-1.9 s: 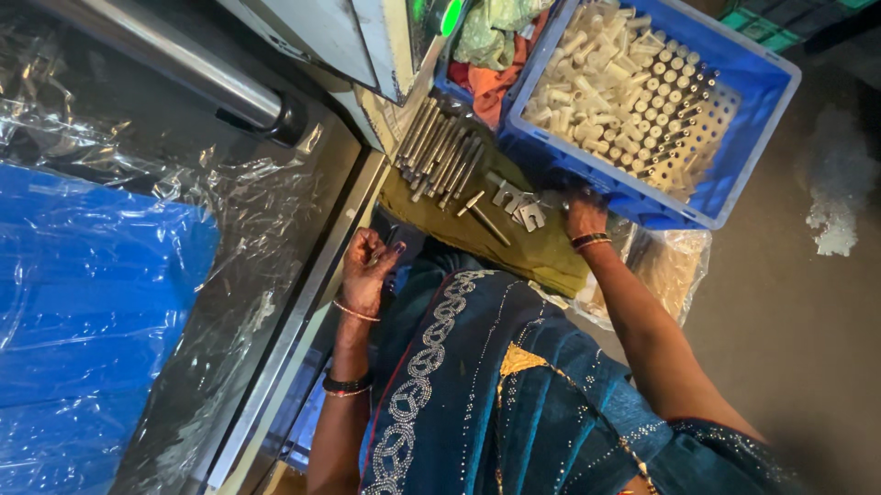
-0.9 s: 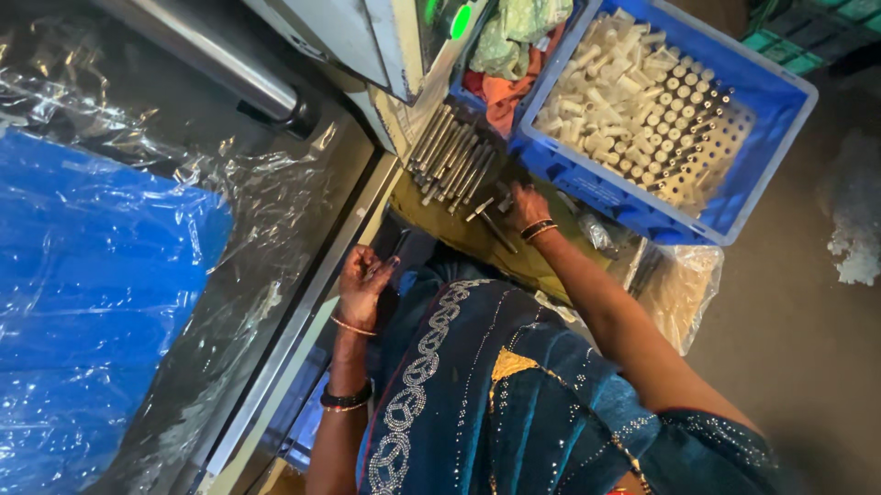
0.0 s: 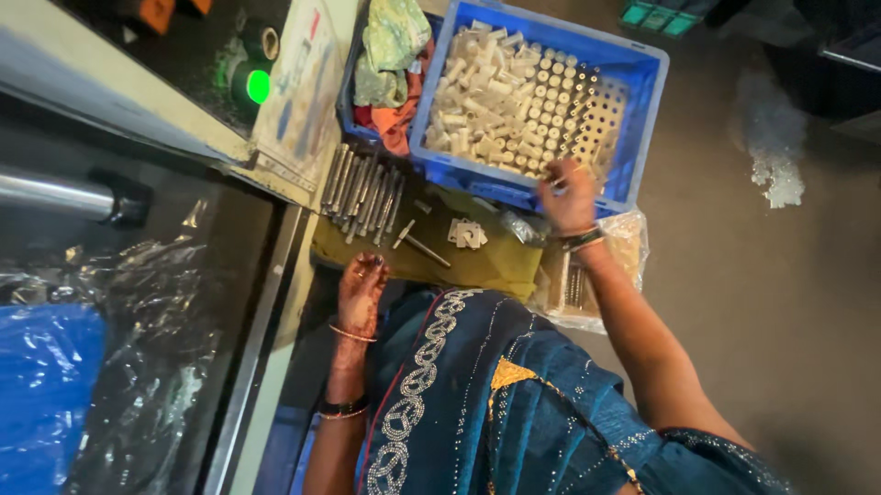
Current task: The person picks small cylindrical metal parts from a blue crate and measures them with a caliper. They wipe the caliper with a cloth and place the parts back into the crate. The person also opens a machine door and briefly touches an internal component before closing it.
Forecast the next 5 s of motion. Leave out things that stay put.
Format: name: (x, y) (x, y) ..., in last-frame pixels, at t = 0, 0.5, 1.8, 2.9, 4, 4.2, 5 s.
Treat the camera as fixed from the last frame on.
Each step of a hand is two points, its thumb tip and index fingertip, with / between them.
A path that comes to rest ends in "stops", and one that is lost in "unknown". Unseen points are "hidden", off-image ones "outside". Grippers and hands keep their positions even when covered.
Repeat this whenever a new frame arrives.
left hand: (377, 269)/(372, 256) (345, 302)/(358, 288) (479, 202)/(469, 162) (472, 217)/(480, 158) (509, 226)/(528, 174) stops
right hand: (542, 184)/(547, 174) (558, 161)/(571, 139) (584, 151)/(588, 139) (589, 77)/(582, 71) (615, 71)/(619, 67) (608, 83)/(615, 80) (610, 80)/(609, 72)

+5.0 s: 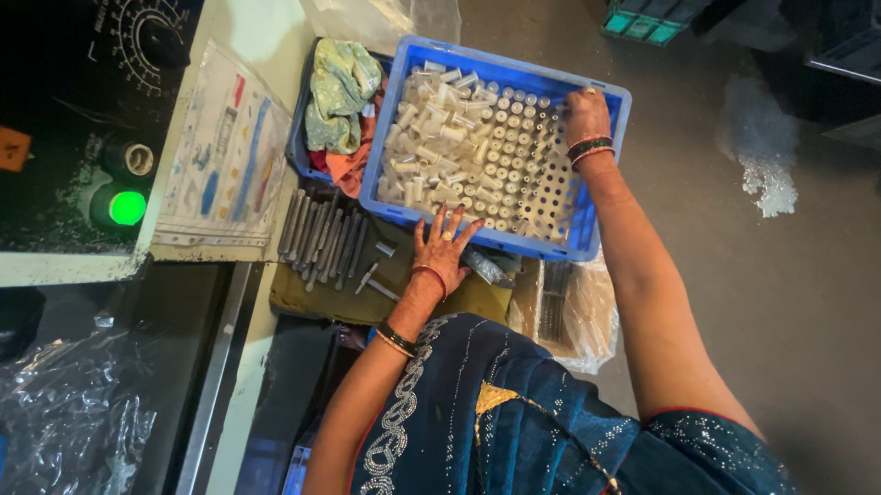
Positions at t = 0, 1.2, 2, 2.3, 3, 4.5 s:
right hand: (570, 110)/(569, 102) (570, 132)/(556, 117) (580, 112)/(576, 109) (567, 112)/(572, 113) (557, 193)/(557, 182) (532, 228)/(531, 216)

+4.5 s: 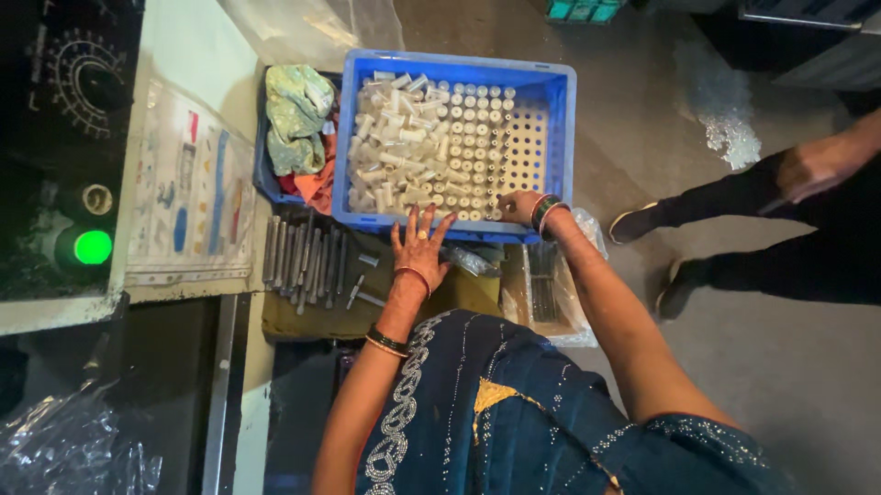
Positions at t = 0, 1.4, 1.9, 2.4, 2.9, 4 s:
left hand: (448, 267)/(452, 213) (364, 361)/(347, 338) (375, 480)/(354, 482) (312, 486)/(292, 484) outside outside
right hand: (502, 216)/(500, 205) (518, 132)/(517, 120) (485, 131)/(476, 123) (338, 263)/(324, 256) (320, 301)/(309, 281) (324, 286)/(324, 247)

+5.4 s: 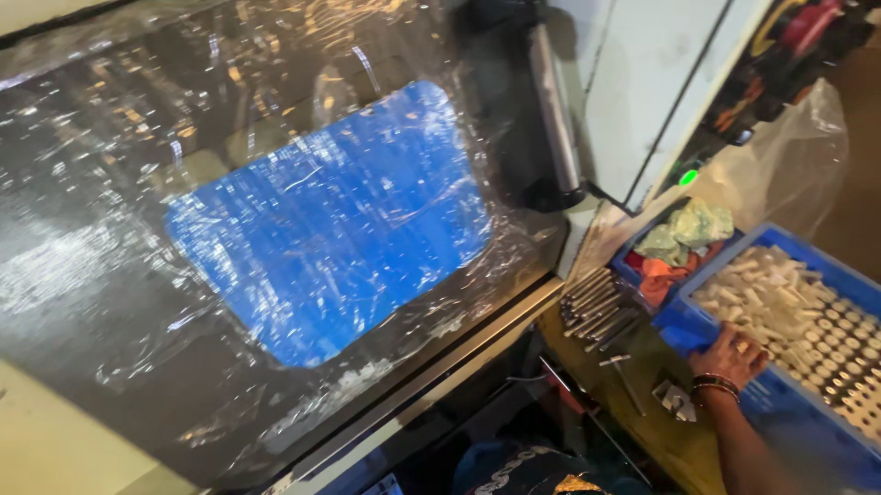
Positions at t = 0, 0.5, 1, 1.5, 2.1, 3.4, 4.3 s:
translucent plastic cap: hidden hidden (823, 367) (852, 372) outside outside outside
left hand: (451, 461)/(451, 451) (539, 406)/(542, 387) (633, 381)/(641, 362) (763, 373)/(787, 334) (740, 383)/(777, 340) stops
right hand: (692, 342)/(725, 318) (697, 354)/(724, 321) (810, 372)/(816, 361) (847, 370)/(854, 359) outside outside outside

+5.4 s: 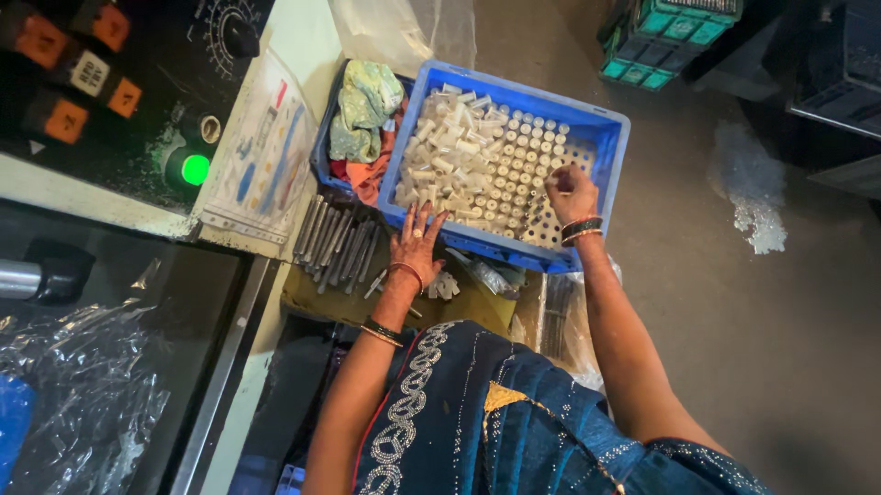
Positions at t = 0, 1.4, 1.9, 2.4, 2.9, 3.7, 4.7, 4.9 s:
translucent plastic cap: hidden (524, 228) (563, 202) (544, 180) (541, 206) (538, 202) hidden hidden
translucent plastic cap: hidden hidden hidden hidden hidden hidden (468, 205) (498, 191)
right hand: (548, 184)/(557, 175) (521, 229)/(523, 222) (579, 195)/(578, 194) (542, 185)/(545, 173) (534, 214)/(533, 202) (534, 209)/(541, 195) (472, 221)/(468, 198) (500, 206)/(496, 187)

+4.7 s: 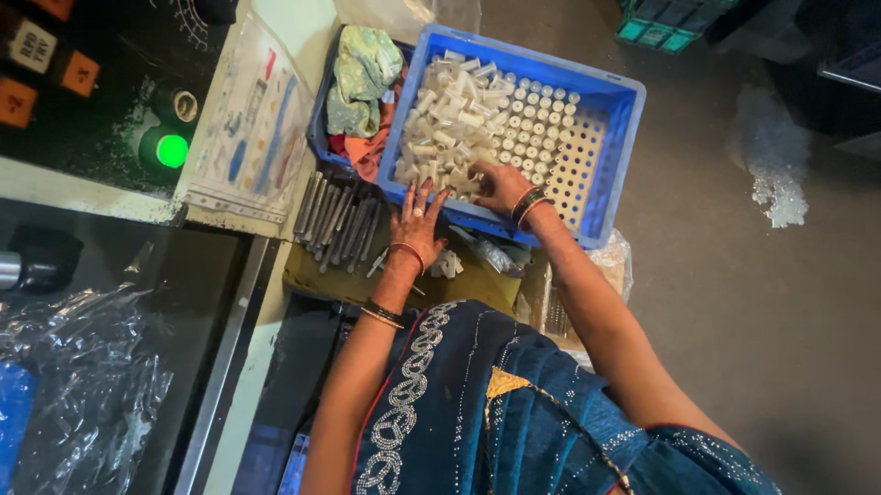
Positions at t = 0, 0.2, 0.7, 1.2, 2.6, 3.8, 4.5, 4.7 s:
translucent plastic cap: (472, 184) (504, 169) (539, 203) hidden hidden hidden hidden hidden
translucent plastic cap: hidden hidden hidden hidden (459, 181) (547, 168) (566, 163) (567, 164)
right hand: (476, 201)/(472, 177) (505, 185)/(502, 165) (541, 208)/(539, 203) (465, 196)/(471, 179) (465, 194)/(453, 182) (545, 177)/(546, 166) (573, 152)/(571, 154) (571, 152)/(571, 154)

